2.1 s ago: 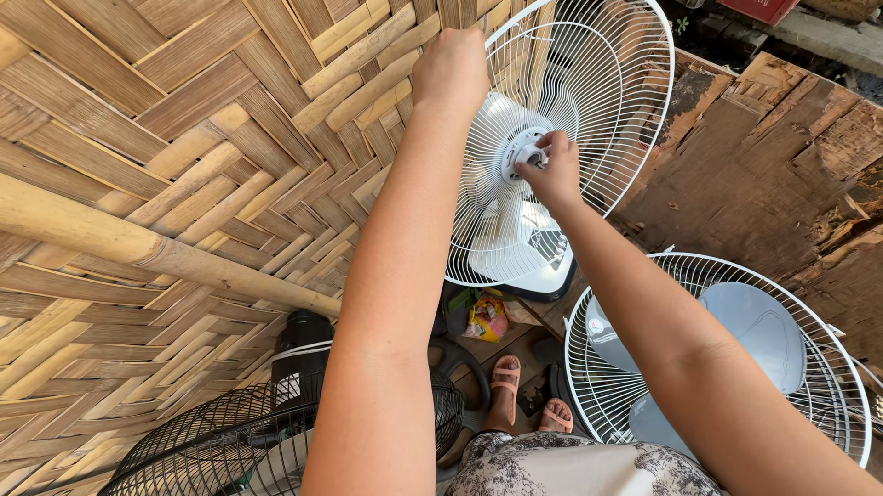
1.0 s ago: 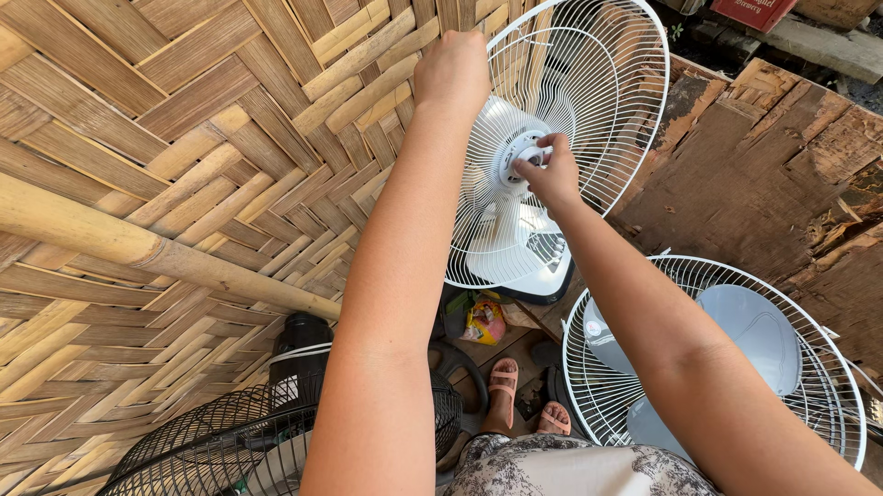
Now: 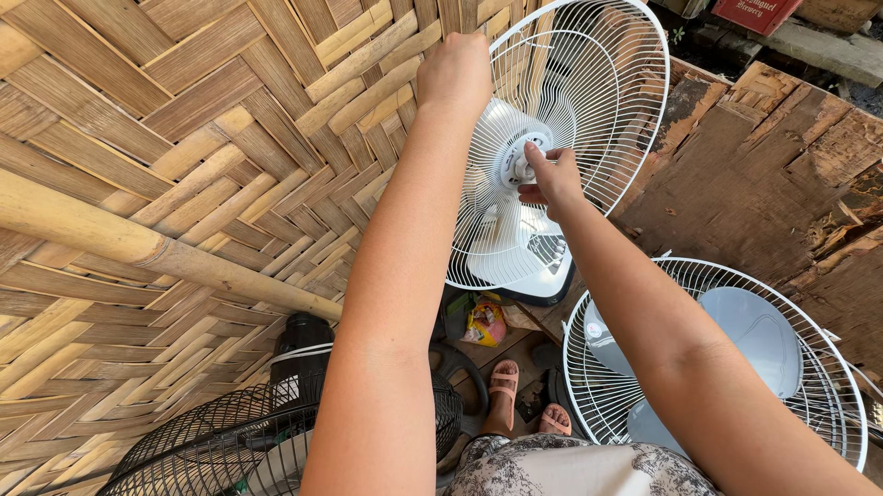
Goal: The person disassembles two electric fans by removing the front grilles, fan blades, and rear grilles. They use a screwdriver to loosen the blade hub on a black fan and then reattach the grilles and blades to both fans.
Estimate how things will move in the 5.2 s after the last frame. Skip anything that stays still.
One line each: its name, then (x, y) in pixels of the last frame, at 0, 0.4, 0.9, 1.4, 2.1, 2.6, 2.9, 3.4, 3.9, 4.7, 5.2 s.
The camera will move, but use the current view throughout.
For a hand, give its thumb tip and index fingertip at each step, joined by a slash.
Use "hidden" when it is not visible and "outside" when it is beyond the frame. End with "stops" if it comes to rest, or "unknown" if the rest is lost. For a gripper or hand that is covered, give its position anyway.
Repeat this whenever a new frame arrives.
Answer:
white rear fan grille: (552, 143) (553, 147) (551, 151) (550, 155) (551, 156) (540, 152) (547, 165) (598, 193) (664, 213) (653, 206) (661, 217)
white plastic lock nut: (530, 164) (533, 167) (531, 170) (534, 173) (534, 171) (546, 182) (570, 179) (677, 182) (763, 204) (761, 175) (735, 143)
left hand: (467, 74)/(476, 68) (469, 76)/(478, 70) (468, 81)/(477, 75) (468, 82)/(478, 77) (471, 86)/(480, 81) (459, 89)/(468, 82) (456, 92)/(459, 73) (489, 115)/(493, 110) (533, 222)/(533, 212) (531, 225)/(523, 223) (534, 236)/(526, 232)
right hand: (523, 155)/(548, 154) (517, 167)/(546, 152) (516, 175)/(542, 158) (511, 175)/(541, 156) (515, 185)/(542, 159) (531, 203)/(542, 167) (554, 191)/(561, 157) (619, 189)/(639, 155) (666, 252)/(678, 221) (661, 221)/(686, 207) (661, 218)/(695, 200)

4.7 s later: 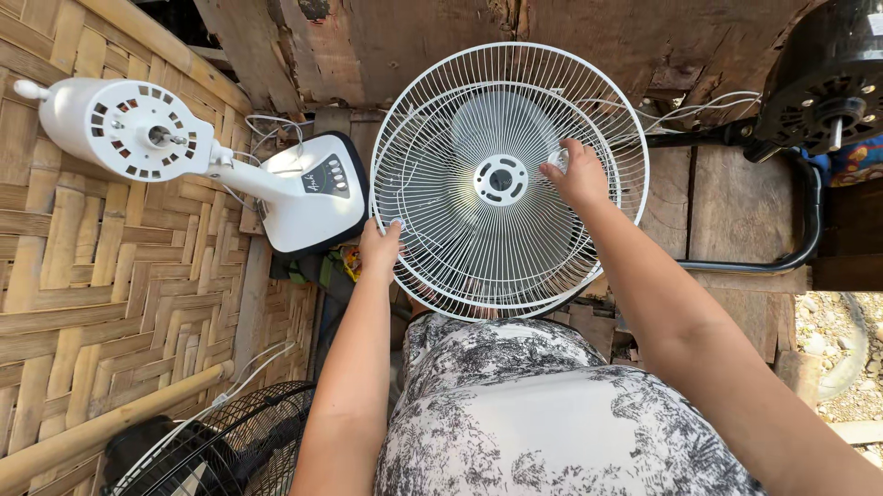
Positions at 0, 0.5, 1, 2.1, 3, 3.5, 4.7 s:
white rear fan grille: (506, 176) (516, 189) (532, 184) (474, 233) stops
white plastic lock nut: (557, 161) (390, 215) stops
black front fan grille: (255, 466) (255, 466) (255, 466) (255, 466) outside (154, 490) (194, 470)
black pedestal fan with metal blades: (179, 466) (179, 466) (179, 466) (179, 466) (212, 388) (212, 368) (247, 355)
left hand: (399, 223)/(392, 221) (403, 238)/(398, 232) (409, 242)/(403, 224) (345, 362)/(340, 349) outside outside outside
right hand: (539, 172)/(564, 145) (544, 162)/(577, 128) (522, 179)/(542, 149) (325, 351)/(324, 336) (193, 455)/(178, 406) (213, 398)/(183, 368) (110, 432)/(90, 390)

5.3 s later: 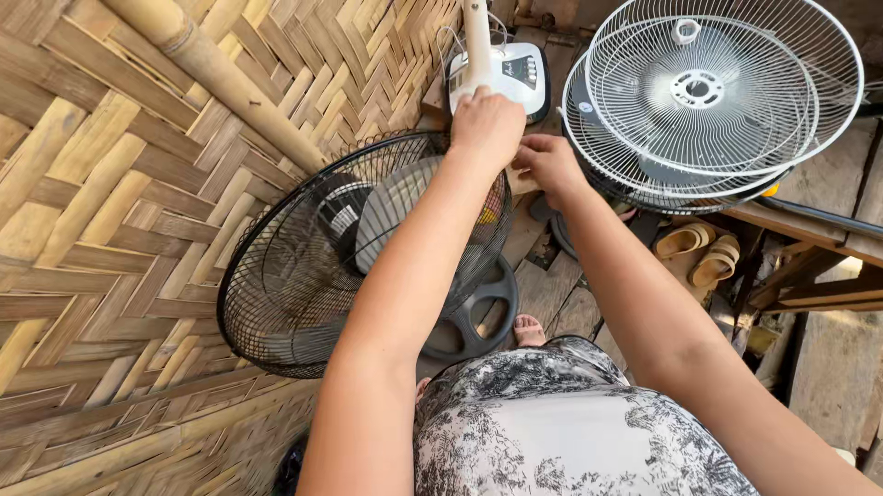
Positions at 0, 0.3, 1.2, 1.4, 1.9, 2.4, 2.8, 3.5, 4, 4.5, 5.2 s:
black front fan grille: (373, 269) (364, 263) (360, 274) (355, 270) (392, 240) (456, 227) (467, 219) (450, 231) (448, 229) (437, 236) (440, 226)
black pedestal fan with metal blades: (375, 231) (372, 229) (371, 238) (367, 231) (384, 205) (423, 220) (429, 205) (409, 209) (414, 207) (420, 220) (416, 207)
left hand: (506, 127)/(504, 125) (497, 136)/(493, 136) (494, 144)/(493, 143) (495, 144)/(492, 143) (485, 106)/(487, 107) (355, 185)/(358, 159) (318, 247)/(314, 244) (308, 275)/(313, 297) (286, 258)/(287, 273) (285, 272)/(280, 293) (312, 301)/(321, 299)
right hand: (515, 147)/(509, 149) (501, 154)/(495, 158) (502, 164)/(506, 174) (507, 160)/(504, 167) (510, 121)/(501, 111) (435, 199)/(433, 140) (367, 276)/(336, 234) (366, 322)/(299, 257) (369, 311)/(309, 251) (384, 276)/(391, 201) (409, 270)/(408, 220)

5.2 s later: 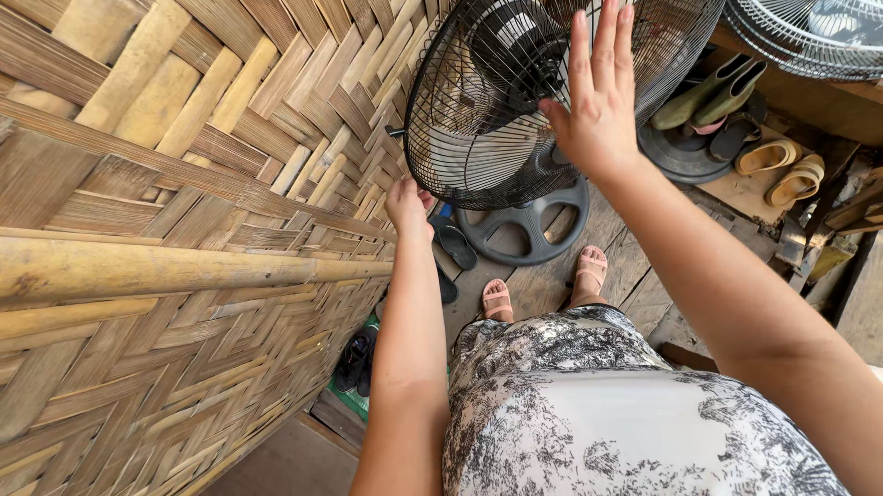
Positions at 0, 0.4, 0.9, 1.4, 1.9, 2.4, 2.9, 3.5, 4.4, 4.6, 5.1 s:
black front fan grille: (559, 90) (545, 89) (518, 87) (494, 82) (476, 81) (472, 71) (485, 68) (428, 63) (392, 78) (394, 77) (399, 76)
black pedestal fan with metal blades: (531, 69) (518, 57) (492, 55) (463, 50) (450, 40) (449, 28) (465, 26) (444, 58) (419, 79) (420, 75) (426, 74)
left hand: (408, 174)/(415, 174) (434, 187)/(437, 186) (430, 195)/(430, 191) (419, 186)/(427, 178) (430, 167)/(445, 162) (449, 142)/(455, 140) (468, 165)/(467, 166) (524, 141)/(522, 142) (517, 130)/(513, 119) (522, 127)/(520, 116) (535, 119)/(534, 111)
right hand: (547, 115)/(582, 29) (535, 199)/(533, 167) (548, 189)/(545, 176) (509, 169)/(502, 165) (504, 141)/(488, 153) (508, 119)/(482, 133) (537, 126)/(527, 137) (567, 108)/(558, 109) (522, 102)/(517, 106) (523, 109)/(518, 109) (543, 88)/(531, 91)

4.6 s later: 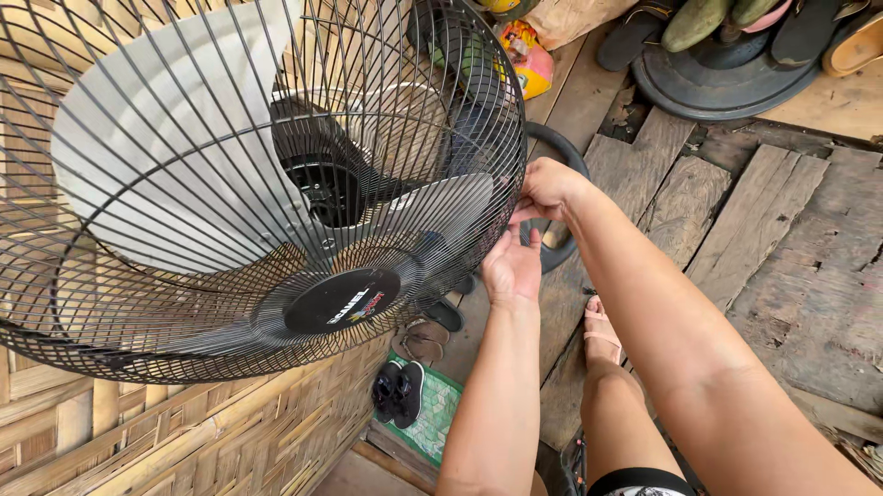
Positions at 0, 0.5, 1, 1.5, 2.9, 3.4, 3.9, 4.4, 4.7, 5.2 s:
black front fan grille: (276, 214) (262, 233) (391, 199) (492, 299) outside outside outside outside outside outside
black pedestal fan with metal blades: (320, 196) (306, 216) (383, 220) (523, 244) stops
left hand: (505, 230)/(502, 209) (518, 228)/(518, 208) (433, 316)/(433, 309) (313, 401)/(342, 363) (553, 422)/(614, 407) (665, 444)/(686, 433) outside outside outside outside
right hand: (508, 192)/(500, 193) (521, 184)/(504, 186) (691, 195)/(673, 162) (872, 185)/(874, 116) unknown

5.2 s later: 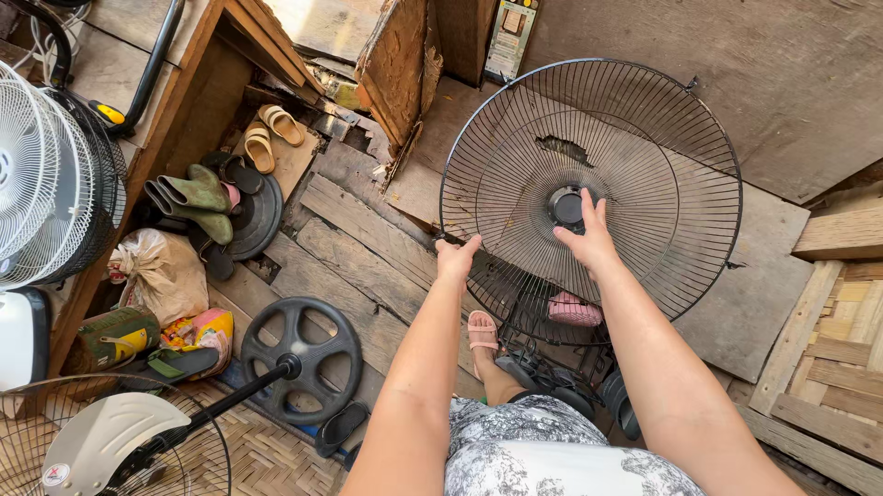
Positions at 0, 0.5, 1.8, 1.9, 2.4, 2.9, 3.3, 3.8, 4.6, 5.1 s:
black front fan grille: (586, 200) (592, 203) (478, 171) (478, 171) (478, 171) (478, 171) (478, 171) hidden hidden hidden
black pedestal fan with metal blades: (110, 462) (110, 462) (110, 462) (110, 462) (132, 474) outside outside stops
yellow and black screwdriver: (108, 112) (108, 112) (108, 112) (108, 112) (108, 112) (108, 112) (108, 112) (108, 112) (138, 151) outside
left hand: (476, 237)/(450, 242) (492, 233)/(450, 199) (157, 456)/(147, 456) (139, 478)/(133, 477) (134, 483)/(126, 491) outside (112, 328)/(75, 319) (151, 204)/(120, 189) (130, 194)/(121, 185) (87, 204)/(52, 198)
right hand: (555, 233)/(586, 189) (549, 232)/(579, 187) (144, 447)/(134, 431) (130, 456)/(121, 442) (121, 459)/(97, 452) (125, 392)/(116, 381) (126, 299)/(131, 297) (156, 178)/(158, 174) (164, 162)/(157, 153) (14, 194)/outside

